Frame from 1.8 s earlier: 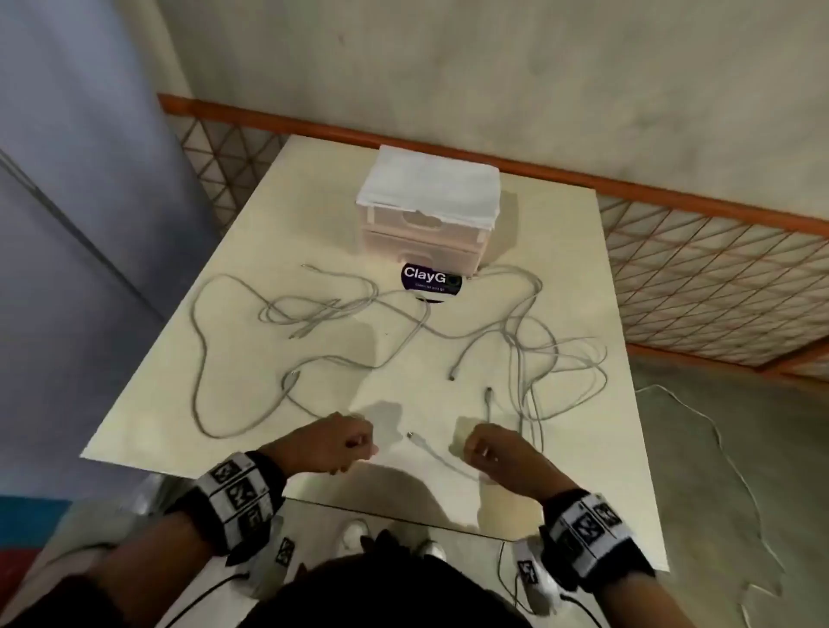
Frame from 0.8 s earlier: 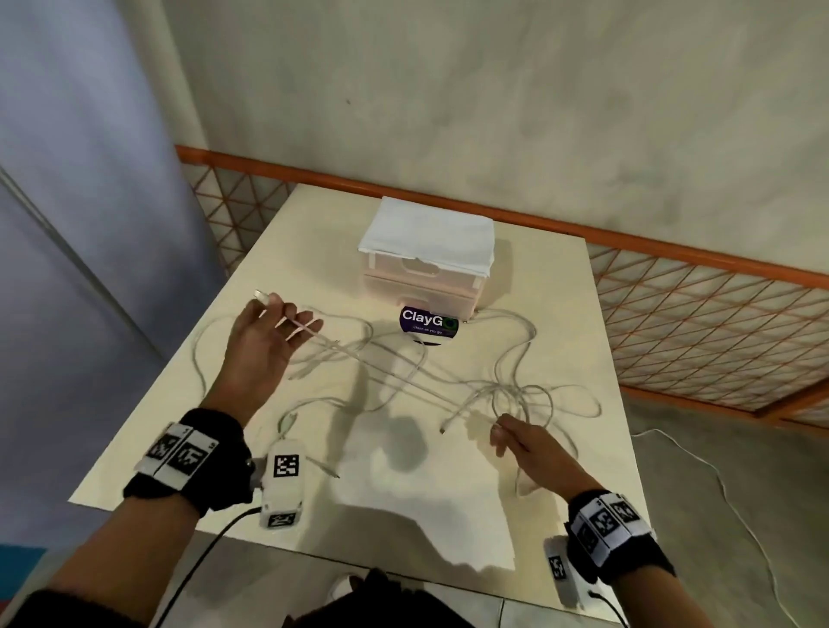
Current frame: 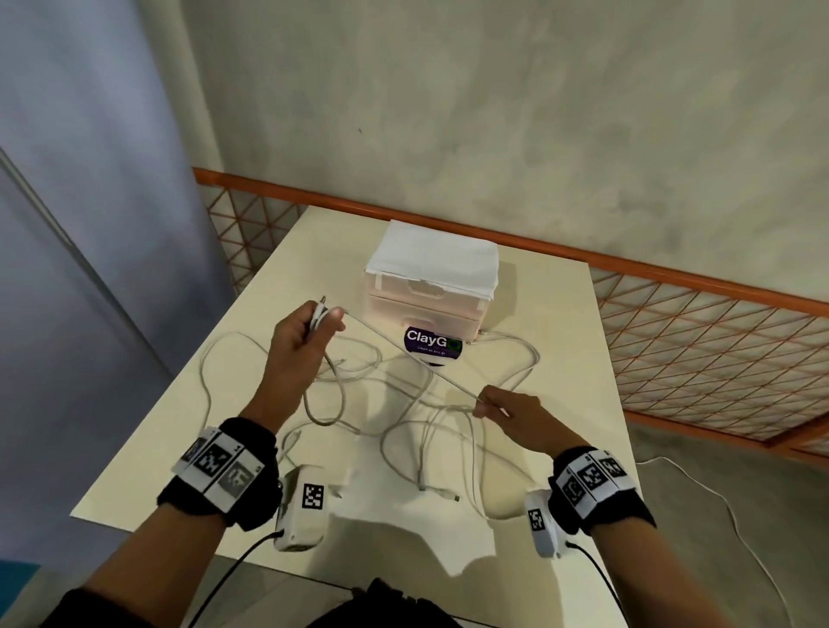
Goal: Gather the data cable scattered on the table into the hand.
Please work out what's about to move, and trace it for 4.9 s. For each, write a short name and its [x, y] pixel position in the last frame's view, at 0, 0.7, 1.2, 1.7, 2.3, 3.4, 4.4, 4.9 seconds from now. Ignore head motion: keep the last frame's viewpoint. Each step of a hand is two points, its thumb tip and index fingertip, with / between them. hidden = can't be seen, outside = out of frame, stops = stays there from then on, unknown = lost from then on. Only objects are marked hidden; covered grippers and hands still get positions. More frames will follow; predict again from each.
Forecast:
bunch of white data cables: [414, 375] [429, 378] [435, 418] [402, 434] [404, 421] [412, 426] [422, 418] [399, 468]
left hand: [337, 307]/[338, 331] [398, 323]/[414, 330] [354, 406]/[355, 423] [346, 453]/[341, 476] [403, 371]/[407, 398] [416, 406]/[407, 429] [328, 373]/[319, 396] [337, 384]/[340, 394]
right hand: [480, 403]/[480, 418] [437, 323]/[428, 322] [524, 410]/[548, 442] [443, 495]/[455, 486] [411, 342]/[415, 340] [431, 387]/[433, 395] [584, 317]/[565, 326] [522, 506]/[528, 506]

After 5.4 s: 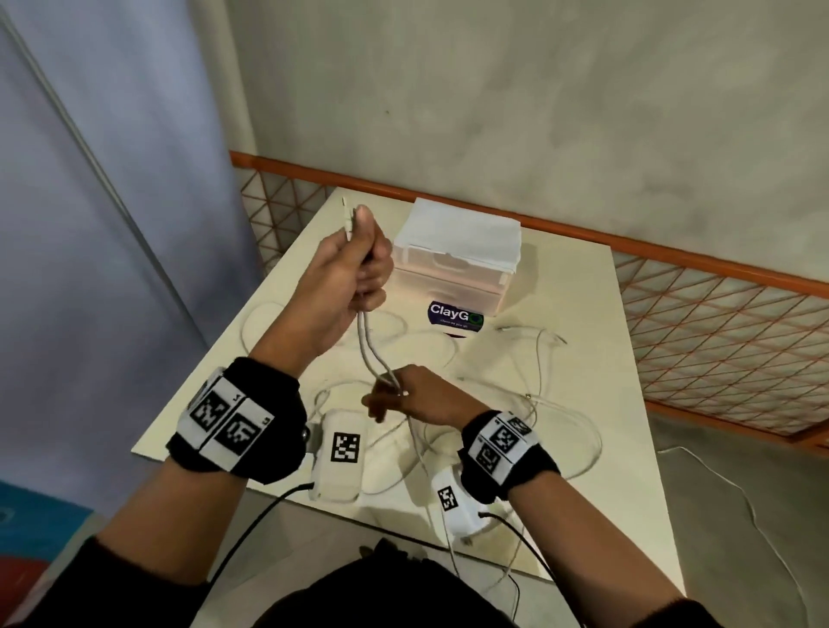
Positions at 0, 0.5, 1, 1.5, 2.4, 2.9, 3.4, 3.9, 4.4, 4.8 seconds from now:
bunch of white data cables: [386, 373] [420, 379] [417, 336] [426, 339] [480, 356] [483, 354] [488, 376] [459, 350] [430, 357] [450, 347]
left hand: [364, 207]/[377, 256] [420, 349]/[402, 363] [260, 263]/[267, 286] [227, 295]/[227, 322] [468, 362]/[450, 381] [476, 339]/[463, 361] [480, 384]/[474, 356] [459, 294]/[477, 318] [323, 222]/[344, 252] [456, 348]/[444, 353]
right hand: [362, 402]/[371, 411] [423, 349]/[437, 364] [527, 355]/[534, 376] [572, 360]/[605, 385] [525, 346]/[515, 359] [601, 460]/[598, 456] [593, 281]/[596, 266] [468, 303]/[464, 286] [455, 382]/[465, 395] [450, 337]/[468, 352]

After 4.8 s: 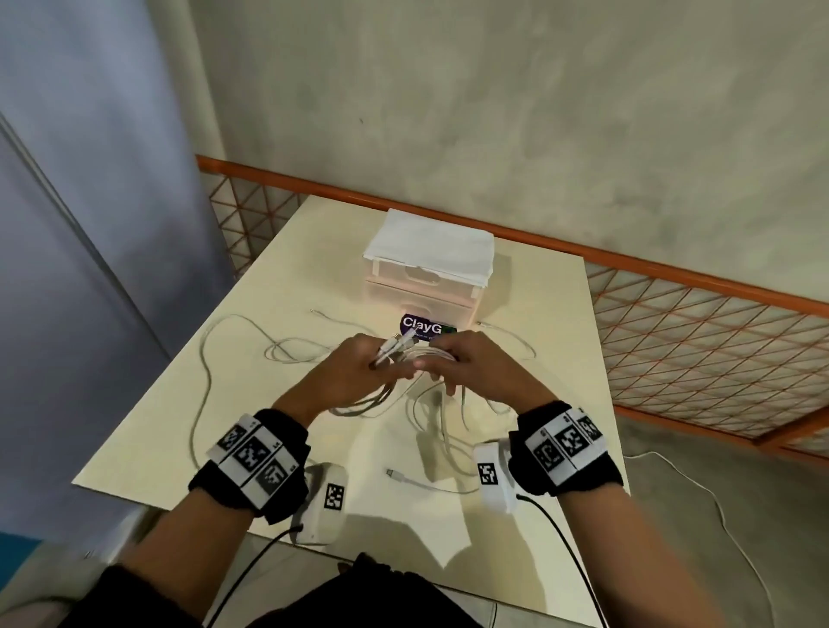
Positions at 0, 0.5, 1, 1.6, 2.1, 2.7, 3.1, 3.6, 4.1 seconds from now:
bunch of white data cables: [414, 369] [398, 335] [369, 443] [300, 508] [320, 438] [366, 403] [339, 388] [309, 389] [346, 378]
left hand: [420, 371]/[408, 375] [269, 264]/[274, 283] [255, 444]/[238, 458] [205, 555]/[199, 563] [272, 474]/[254, 480] [397, 365]/[381, 349] [344, 312]/[350, 352] [172, 272]/[185, 314] [353, 365]/[347, 349]
right hand: [414, 359]/[434, 374] [508, 395]/[533, 410] [478, 434]/[490, 457] [306, 468]/[311, 456] [418, 345]/[412, 340] [376, 337]/[389, 320] [362, 338]/[358, 339] [396, 389]/[416, 401] [366, 341]/[396, 360]

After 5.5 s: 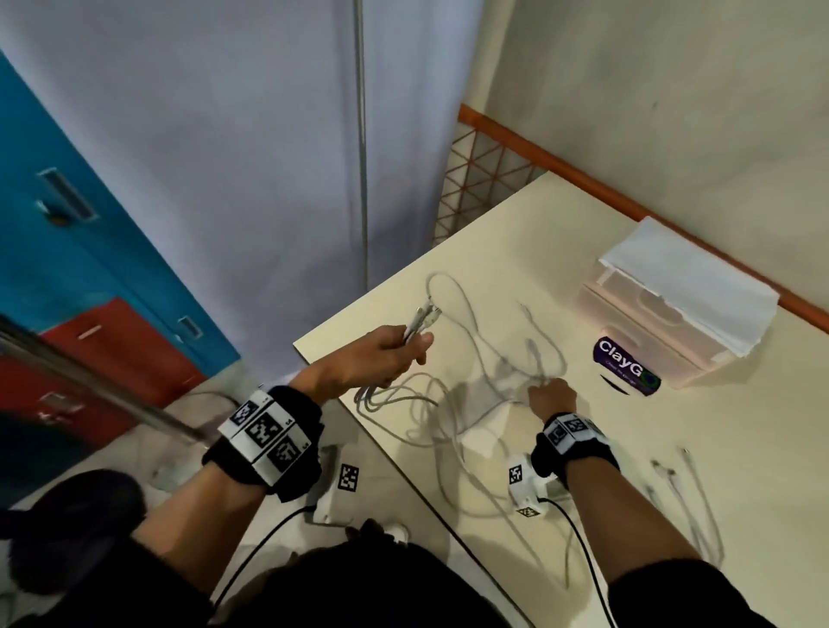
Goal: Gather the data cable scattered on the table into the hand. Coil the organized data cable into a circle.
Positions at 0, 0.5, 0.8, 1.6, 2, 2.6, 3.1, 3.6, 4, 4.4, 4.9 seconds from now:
bunch of white data cables: [440, 401] [488, 389] [524, 404] [529, 388] [560, 392] [570, 319] [567, 380] [579, 393] [578, 398] [591, 402] [592, 400]
left hand: [432, 333]/[419, 362] [522, 312]/[504, 332] [554, 323]/[554, 353] [530, 221]/[538, 250] [559, 387]/[538, 356] [505, 223]/[493, 254] [543, 295]/[534, 313] [579, 330]/[581, 361] [587, 344]/[587, 380] [604, 354]/[607, 387] [606, 354]/[609, 374]
right hand: [532, 391]/[543, 397] [517, 358]/[529, 359] [534, 380]/[552, 377] [501, 408]/[517, 435] [569, 387]/[575, 411] [606, 459]/[645, 488] [655, 467]/[699, 453] [600, 335]/[606, 314] [597, 338]/[600, 303] [607, 344]/[614, 314] [613, 343]/[613, 320]

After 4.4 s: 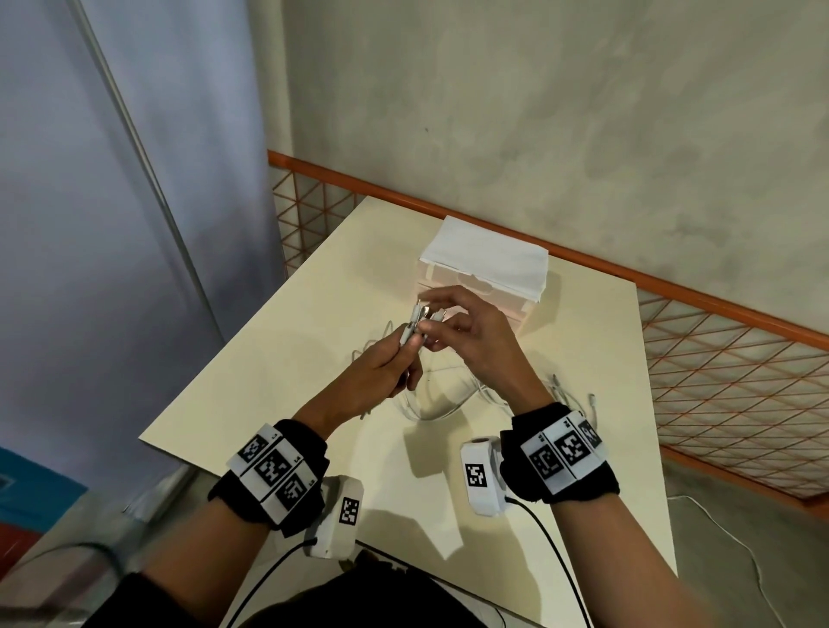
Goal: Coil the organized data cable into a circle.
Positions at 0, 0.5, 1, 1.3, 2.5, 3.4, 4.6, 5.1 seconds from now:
bunch of white data cables: [425, 373] [428, 371] [431, 369] [431, 367] [430, 370] [436, 367] [414, 352] [415, 370]
left hand: [422, 331]/[430, 356] [426, 331]/[433, 346] [426, 315]/[435, 340] [428, 317]/[437, 341] [437, 336]/[428, 345] [431, 324]/[432, 358] [347, 245]/[353, 279] [333, 251]/[310, 281]
right hand: [421, 322]/[419, 298] [427, 320]/[423, 302] [438, 315]/[430, 279] [438, 309]/[429, 290] [433, 311]/[423, 295] [441, 314]/[433, 294] [396, 345]/[407, 371] [436, 381]/[453, 403]

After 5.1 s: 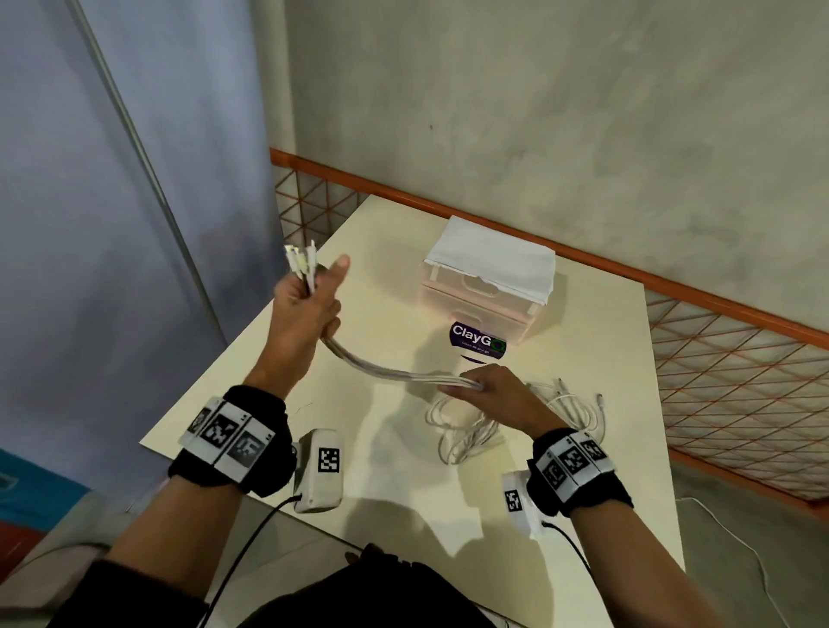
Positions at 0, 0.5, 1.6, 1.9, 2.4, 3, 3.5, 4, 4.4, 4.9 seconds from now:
bunch of white data cables: [421, 378] [430, 386] [412, 344] [433, 322] [423, 382] [428, 367] [462, 379] [464, 362] [459, 386] [453, 398]
left hand: [336, 256]/[313, 288] [308, 255]/[300, 288] [296, 293]/[296, 321] [317, 302]/[311, 338] [402, 307]/[407, 326] [368, 337]/[376, 338] [421, 313]/[405, 355] [405, 283]/[401, 319] [449, 329]/[449, 349] [419, 312]/[426, 335]
right hand: [442, 388]/[460, 411] [473, 412]/[498, 437] [534, 399]/[564, 414] [599, 332]/[620, 347] [448, 353]/[453, 327] [413, 336]/[421, 353] [455, 322]/[482, 345] [476, 334]/[469, 364] [461, 323]/[455, 359] [438, 341]/[428, 396]

